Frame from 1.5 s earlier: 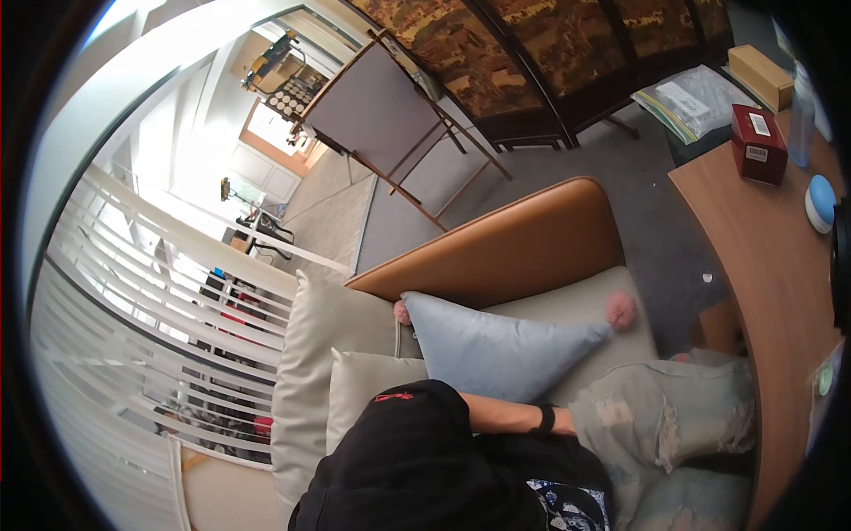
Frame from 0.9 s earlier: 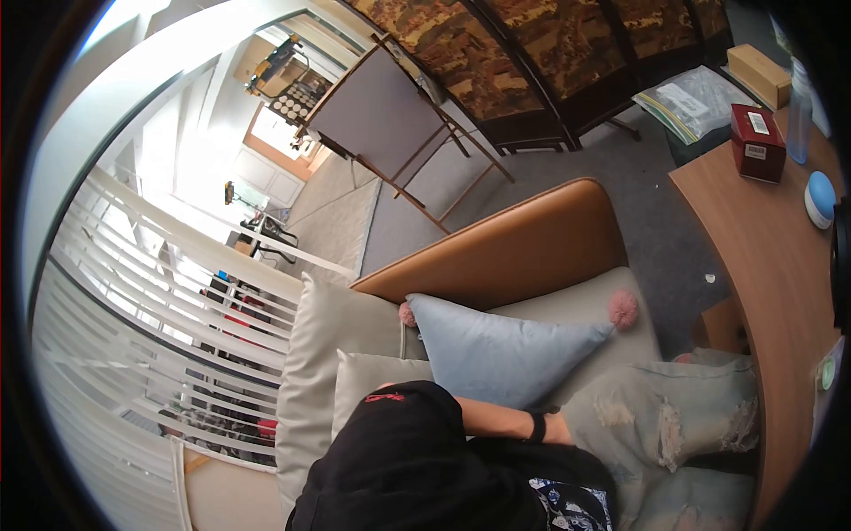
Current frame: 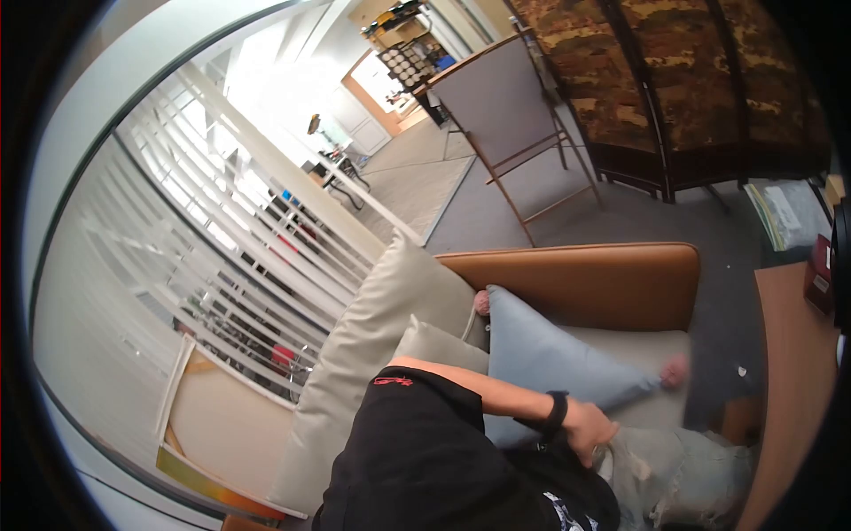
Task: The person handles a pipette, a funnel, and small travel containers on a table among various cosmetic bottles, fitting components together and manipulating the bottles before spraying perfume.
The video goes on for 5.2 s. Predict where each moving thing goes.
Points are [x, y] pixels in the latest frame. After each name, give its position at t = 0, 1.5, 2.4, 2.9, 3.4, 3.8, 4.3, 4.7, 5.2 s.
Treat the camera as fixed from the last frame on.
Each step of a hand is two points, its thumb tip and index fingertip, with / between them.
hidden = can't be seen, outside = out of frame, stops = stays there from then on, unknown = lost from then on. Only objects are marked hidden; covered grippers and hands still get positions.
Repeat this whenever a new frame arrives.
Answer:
silver watch with tan strap: hidden [790, 432] [738, 469] [723, 472] [713, 478] [660, 473] [608, 462] hidden hidden
left hand: [584, 465]/[602, 437] [781, 456]/[803, 419] [750, 474]/[750, 438] [735, 481]/[732, 448] [724, 486]/[717, 454] [600, 443]/[596, 433] [606, 464]/[609, 462] [606, 452]/[619, 451] [614, 460]/[620, 455]

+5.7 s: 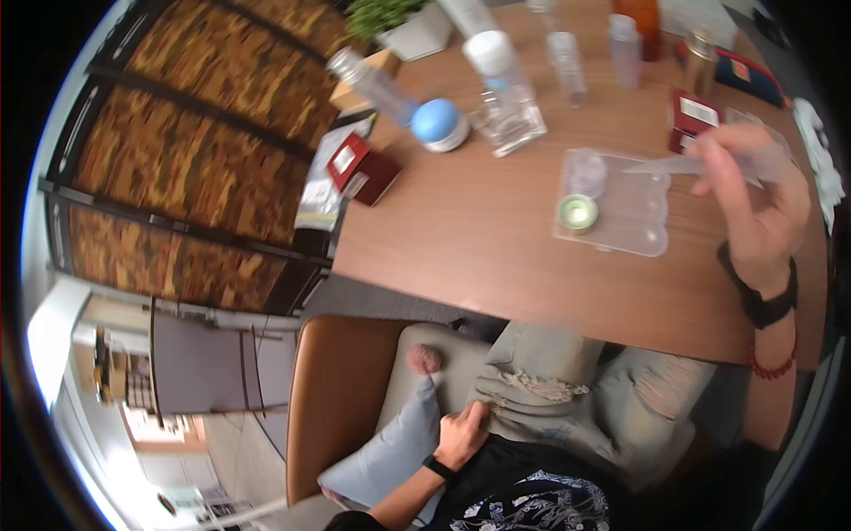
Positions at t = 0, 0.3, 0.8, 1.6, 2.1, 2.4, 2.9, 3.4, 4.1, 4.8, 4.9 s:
clear plastic pipette: [694, 166] [710, 159] [719, 151] hidden hidden hidden hidden [673, 149] [689, 159] [688, 167] [686, 160]
left hand: [490, 429]/[485, 419] [484, 439]/[491, 415] [598, 195]/[592, 128] [620, 186]/[596, 142] [615, 173]/[595, 142] [617, 167]/[599, 140] [620, 169]/[600, 142] [600, 204]/[603, 146] [590, 194]/[594, 144] [588, 180]/[586, 143] [586, 184]/[584, 146]
right hand: [713, 152]/[706, 147] [730, 150]/[718, 142] [758, 143]/[733, 135] [391, 207]/[373, 209] [353, 237]/[329, 226] [325, 254]/[297, 235] [316, 260]/[277, 222] [704, 188]/[703, 116] [702, 197]/[706, 151] [700, 208]/[708, 161] [693, 195]/[707, 155]

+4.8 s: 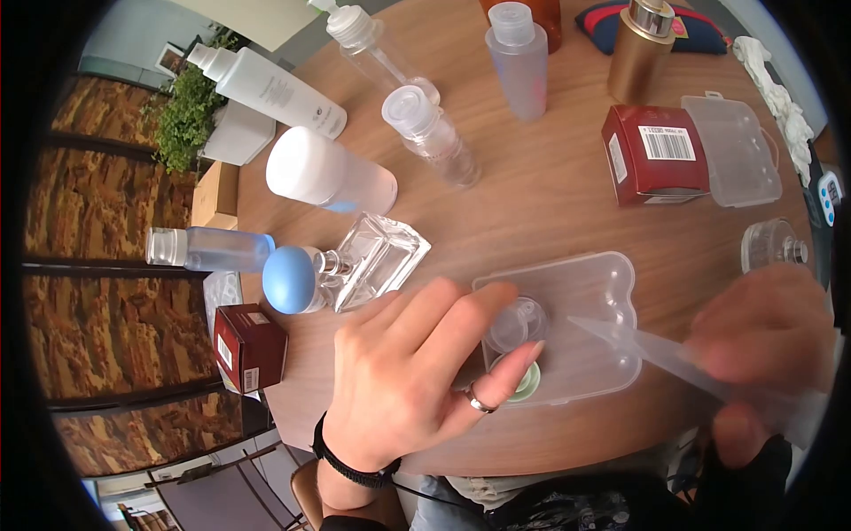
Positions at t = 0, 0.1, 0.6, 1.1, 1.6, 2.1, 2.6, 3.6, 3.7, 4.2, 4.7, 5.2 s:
clear plastic pipette: [678, 361] [679, 360] [677, 357] [637, 386] [630, 396] [628, 384] [653, 391] [781, 221] [779, 236] [703, 358] [748, 105] [736, 91]
left hand: [515, 344]/[499, 298] [514, 347]/[498, 300] [528, 366]/[509, 293] [529, 375]/[509, 301] [529, 371]/[516, 305] [526, 375]/[526, 305] [528, 377]/[519, 305] [536, 369]/[515, 307] [535, 370]/[514, 310] [531, 365]/[516, 296] stops
right hand: [686, 447]/[714, 360] [679, 440]/[715, 358] [699, 442]/[721, 350] [674, 487]/[696, 417] [693, 505]/[709, 442] [664, 478]/[681, 426] [667, 443]/[674, 405] [778, 359]/[795, 264] [774, 353]/[794, 266] [788, 442]/[787, 417] [746, 237]/[749, 171] [744, 236]/[736, 143]

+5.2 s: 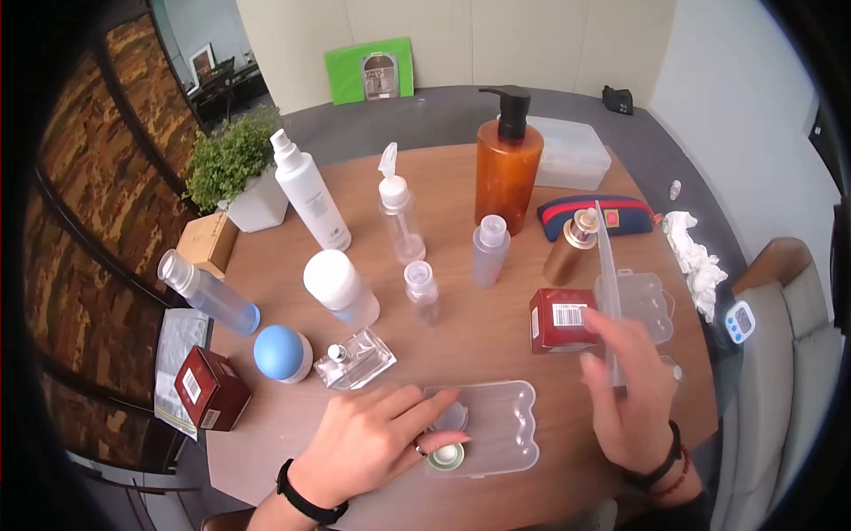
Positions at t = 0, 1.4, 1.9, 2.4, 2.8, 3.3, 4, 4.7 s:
clear plastic pipette: [609, 289] [721, 266] [547, 309] [555, 270] [563, 315] [517, 288] [622, 230] [511, 306]
left hand: [457, 440]/[448, 396] [457, 445]/[444, 412] [456, 444]/[444, 410] [454, 439]/[438, 409] [455, 439]/[441, 407] [458, 441]/[445, 407] [457, 440]/[446, 407] [473, 449]/[477, 404]
right hand: [601, 370]/[595, 321] [693, 360]/[672, 365] [599, 370]/[596, 375] [618, 309]/[616, 316] [606, 379]/[600, 380] [579, 351]/[574, 359] [618, 369]/[595, 353] [568, 362]/[551, 362]

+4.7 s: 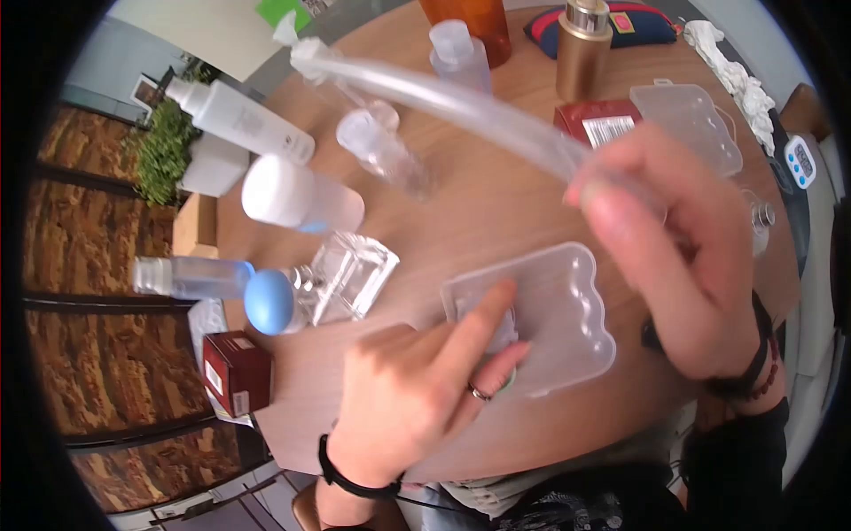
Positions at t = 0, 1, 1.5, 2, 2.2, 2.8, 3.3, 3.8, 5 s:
clear plastic pipette: [499, 122] [451, 123] [574, 137] [600, 28] [590, 72] [494, 128] [558, 58] [487, 157] [559, 50]
small clear capped travel bottle: [383, 153] [383, 153] [383, 153] [383, 153] [383, 153] [383, 153] [383, 153] [383, 153] [413, 126]
left hand: [518, 356]/[507, 291] [494, 356]/[467, 296] [503, 351]/[471, 291] [496, 350]/[468, 299] [495, 352]/[468, 302] [498, 355]/[473, 302] [496, 356]/[463, 308] stops
right hand: [626, 198]/[599, 204] [616, 204]/[606, 202] [640, 215]/[639, 132] [687, 174]/[676, 76] [666, 184]/[648, 103] [617, 264]/[614, 164] [649, 171]/[655, 65] [605, 266]/[591, 167] [666, 191]/[667, 84]

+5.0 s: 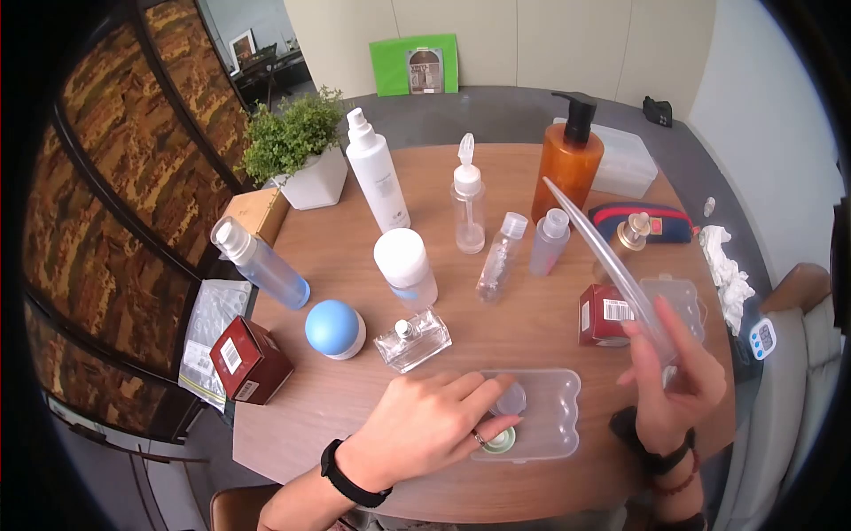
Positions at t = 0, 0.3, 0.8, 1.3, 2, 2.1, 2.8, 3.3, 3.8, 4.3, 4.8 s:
right hand: [636, 347]/[654, 299] [650, 335]/[665, 287] [633, 342]/[642, 294] [637, 345]/[659, 296] [632, 338]/[652, 290] [624, 343]/[641, 294] [626, 343]/[645, 296] [619, 346]/[643, 303] [619, 351]/[645, 309] [616, 350]/[639, 306] [625, 344]/[648, 301]

